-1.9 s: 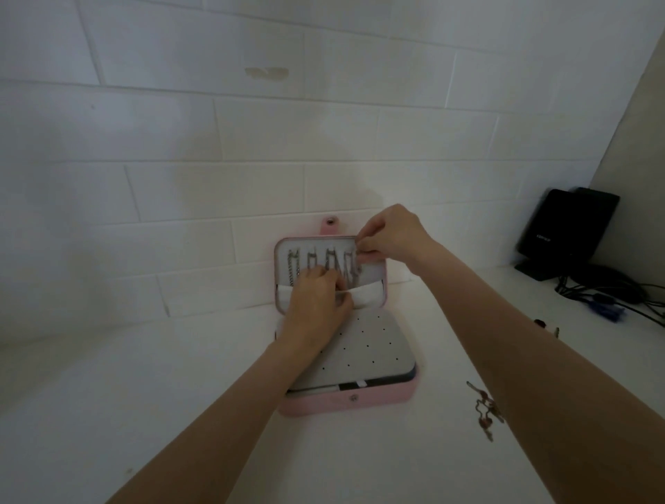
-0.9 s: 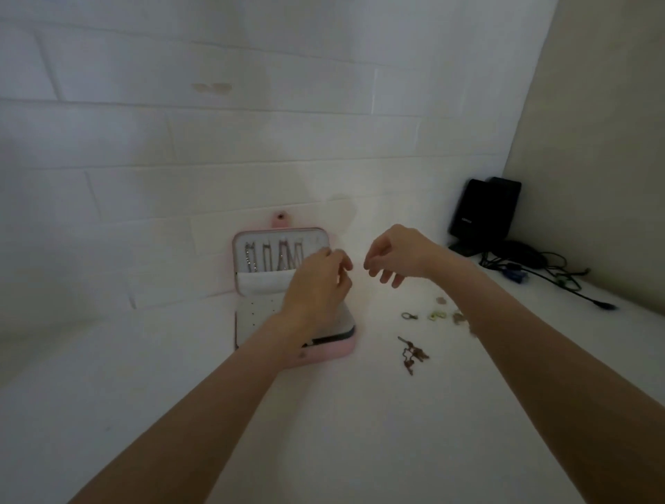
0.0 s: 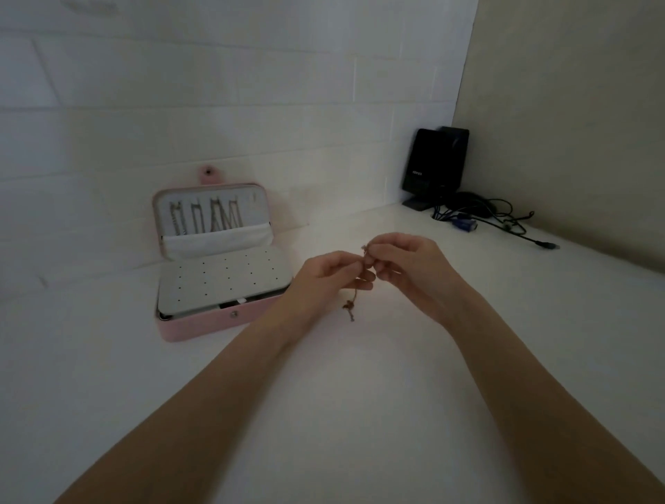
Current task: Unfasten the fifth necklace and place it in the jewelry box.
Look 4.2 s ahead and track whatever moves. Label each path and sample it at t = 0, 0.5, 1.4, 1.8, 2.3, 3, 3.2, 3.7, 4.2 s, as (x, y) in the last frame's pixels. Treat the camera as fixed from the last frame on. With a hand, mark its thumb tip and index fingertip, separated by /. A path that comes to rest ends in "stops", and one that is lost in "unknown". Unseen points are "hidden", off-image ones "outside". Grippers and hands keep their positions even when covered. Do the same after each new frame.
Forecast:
left hand: (360, 264)/(374, 265) (358, 263)/(361, 266) (360, 273)/(359, 273) (358, 269)/(358, 275) (356, 276)/(358, 280) (359, 281)/(358, 281) (361, 292)/(360, 291) (357, 284)/(359, 284) (348, 263)/(352, 274)
right hand: (367, 254)/(363, 253) (377, 251)/(374, 252) (362, 272)/(363, 273) (361, 272)/(362, 275) (359, 274)/(358, 277) (359, 283)/(362, 280) stops

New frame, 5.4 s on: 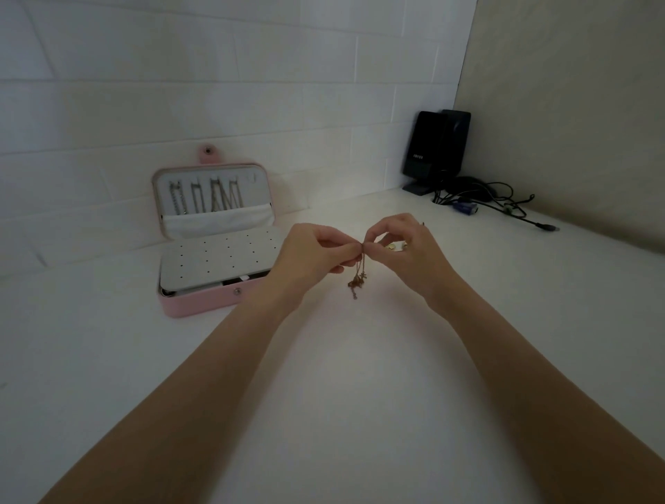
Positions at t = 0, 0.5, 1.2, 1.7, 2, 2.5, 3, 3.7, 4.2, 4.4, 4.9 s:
left hand: (360, 246)/(363, 246) (365, 243)/(366, 245) (365, 239)/(367, 240) (358, 236)/(359, 244) (371, 244)/(364, 246) (366, 247)/(369, 253) (365, 247)/(369, 253) (359, 245)/(352, 240) (365, 248)/(359, 244) (364, 259)/(356, 253) (342, 235)/(334, 228)
right hand: (360, 244)/(362, 243) (362, 249)/(365, 250) (360, 241)/(364, 249) (356, 245)/(359, 245) (362, 249)/(374, 252) (361, 246)/(372, 255) (361, 245)/(354, 257) (357, 241)/(359, 255) (376, 234)/(383, 249) (376, 234)/(385, 242) (370, 235)/(381, 236)

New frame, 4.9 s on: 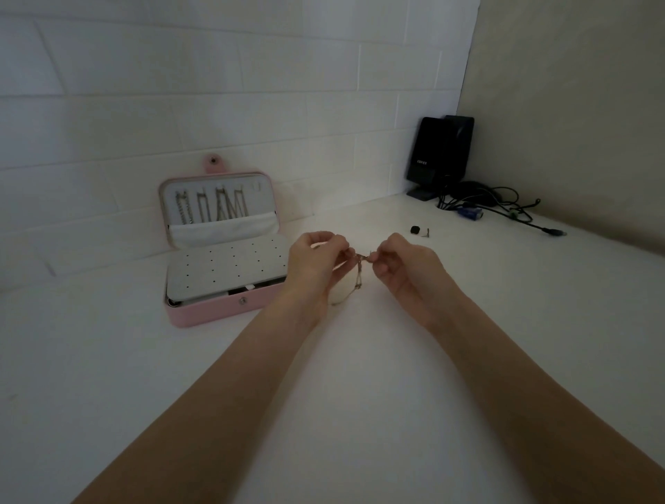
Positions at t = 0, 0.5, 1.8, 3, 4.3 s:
rose gold necklace with charms: (359, 274) (367, 262) (340, 271) (369, 266) (354, 255)
left hand: (346, 244)/(338, 237) (352, 236)/(342, 235) (345, 225)/(352, 245) (353, 239)/(358, 249) (285, 172)/(321, 185)
right hand: (375, 244)/(386, 245) (387, 243)/(392, 246) (343, 267)/(347, 269) (391, 232)/(392, 249) (332, 224)/(322, 232)

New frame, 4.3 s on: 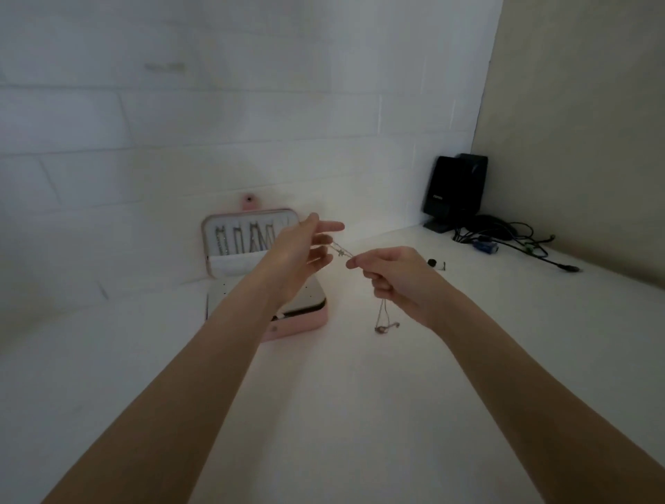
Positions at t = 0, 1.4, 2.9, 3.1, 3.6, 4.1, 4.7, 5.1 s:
rose gold necklace with charms: (376, 291) (281, 189) (281, 204) (283, 207) (282, 217) (288, 215) stops
left hand: (316, 215)/(348, 227) (259, 230)/(263, 235) (273, 229)/(277, 227) (270, 224)/(273, 227) (282, 222)/(279, 229) (276, 211)/(276, 228) (275, 207)/(276, 218) (277, 207)/(271, 220)
right hand: (357, 262)/(347, 269) (285, 150)/(286, 151) (274, 168)/(279, 167) (276, 175)/(280, 174) (280, 196)/(284, 194) (281, 195)/(289, 195) (288, 197)/(294, 199) (295, 205)/(302, 208)

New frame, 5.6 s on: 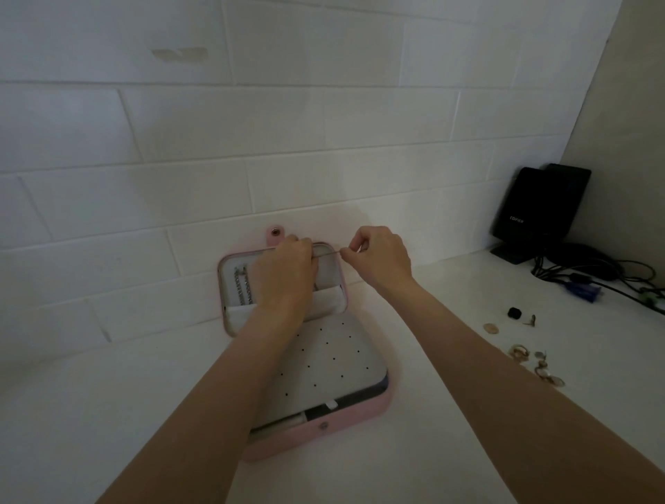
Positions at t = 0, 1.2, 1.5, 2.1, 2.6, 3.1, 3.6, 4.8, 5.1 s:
rose gold necklace with charms: (326, 255) (341, 255) (342, 257) (356, 259) (363, 284) (340, 285) (341, 284) (359, 285) (366, 291)
left hand: (310, 247)/(301, 250) (327, 248)/(314, 250) (329, 250)/(317, 248) (344, 258)/(346, 240) (341, 257)/(348, 237) (340, 258)/(346, 230) (340, 256)/(340, 243) (346, 254)/(344, 231) (329, 285)/(343, 240)
right hand: (341, 248)/(349, 251) (355, 255)/(367, 259) (356, 252)/(369, 259) (373, 255)/(387, 262) (375, 297)/(390, 306) (341, 281)/(342, 275) (335, 252)/(339, 252) (366, 299)/(374, 314) (387, 318)/(393, 327)

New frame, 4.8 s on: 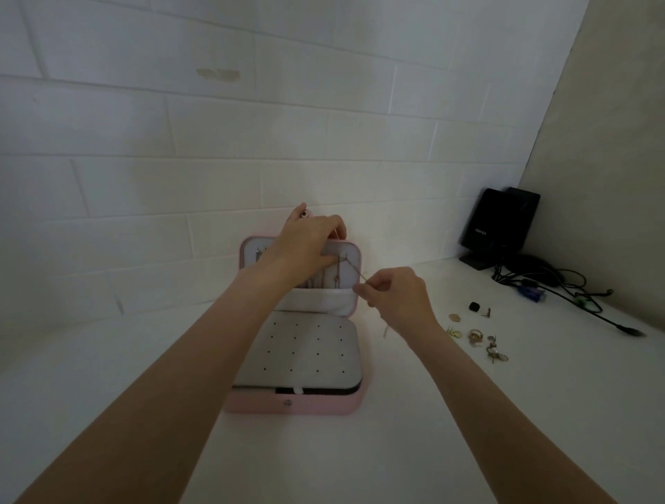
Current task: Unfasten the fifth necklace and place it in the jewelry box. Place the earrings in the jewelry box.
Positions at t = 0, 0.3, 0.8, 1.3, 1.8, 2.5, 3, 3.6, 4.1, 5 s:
pink jewelry box: (297, 321) (298, 320) (300, 330) (297, 326) (297, 326) (302, 292) (300, 291) (301, 293) (300, 295) (325, 302)
rose gold necklace with charms: (350, 268) (355, 275) (343, 285) (338, 277) (325, 243) (325, 243) (325, 243) (325, 243) hidden hidden
left hand: (340, 245)/(339, 227) (324, 271)/(338, 234) (321, 298)/(320, 279) (326, 288)/(323, 280) (328, 288)/(327, 281) (278, 305)/(271, 292) (297, 338)/(294, 293) (277, 251)/(272, 250) (246, 228)/(243, 230) (281, 224)/(283, 228)
right hand: (354, 282)/(361, 295) (370, 300)/(375, 309) (359, 282)/(356, 287) (346, 271)/(338, 268) (338, 261)/(361, 250) (331, 249)/(333, 252) (349, 255)/(342, 257) (330, 233)/(327, 245) (328, 232)/(331, 231) (351, 230)/(347, 235)

